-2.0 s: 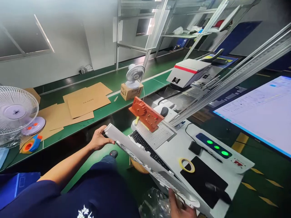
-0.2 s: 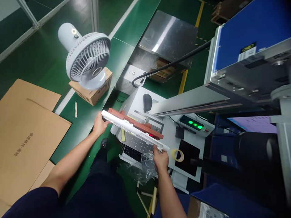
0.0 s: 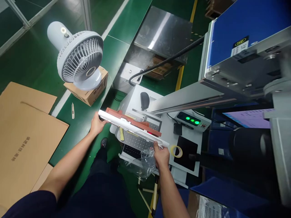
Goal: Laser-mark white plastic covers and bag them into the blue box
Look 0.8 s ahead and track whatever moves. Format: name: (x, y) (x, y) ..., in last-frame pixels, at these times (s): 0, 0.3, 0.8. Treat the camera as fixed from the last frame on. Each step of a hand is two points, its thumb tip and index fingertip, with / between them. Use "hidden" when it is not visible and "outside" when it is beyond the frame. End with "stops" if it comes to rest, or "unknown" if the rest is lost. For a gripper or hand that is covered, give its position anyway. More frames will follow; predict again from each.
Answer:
clear plastic bag: (143, 167) (142, 162) (139, 160)

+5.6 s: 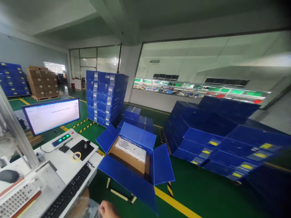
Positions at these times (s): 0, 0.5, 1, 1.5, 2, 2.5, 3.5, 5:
white plastic cover: (16, 199) (16, 199) (16, 199) (16, 199) (16, 199) (16, 199) outside outside
clear plastic bag: (89, 210) outside outside outside outside outside hidden outside
right hand: (101, 214)/(98, 210) outside/(93, 217) (109, 213)/(109, 214) (107, 204)/(109, 204) outside outside unknown

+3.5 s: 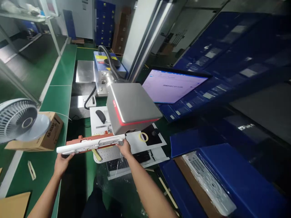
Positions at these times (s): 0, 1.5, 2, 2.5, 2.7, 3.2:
white plastic cover: (92, 144) (127, 199) outside outside outside outside
clear plastic bag: hidden (135, 211) outside outside outside outside
left hand: (74, 152)/(68, 149) (87, 203)/(81, 190) outside outside outside outside

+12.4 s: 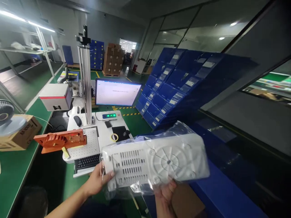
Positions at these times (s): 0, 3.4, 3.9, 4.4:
white plastic cover: (155, 162) (130, 158) (132, 167) (101, 172)
clear plastic bag: (154, 160) outside (160, 202) (135, 168)
right hand: (169, 173)/(162, 163) (153, 178)/(161, 171) (151, 172)/(151, 167) (117, 160)/(122, 160)

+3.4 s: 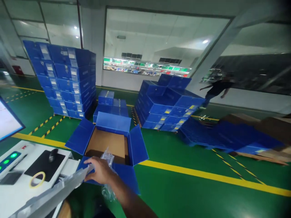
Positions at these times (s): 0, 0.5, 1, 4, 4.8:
white plastic cover: (48, 199) (62, 199) outside outside outside
clear plastic bag: (108, 179) (102, 178) (77, 181) outside outside
right hand: (84, 177)/(85, 163) (84, 170)/(86, 162) (51, 209)/(62, 195) outside outside

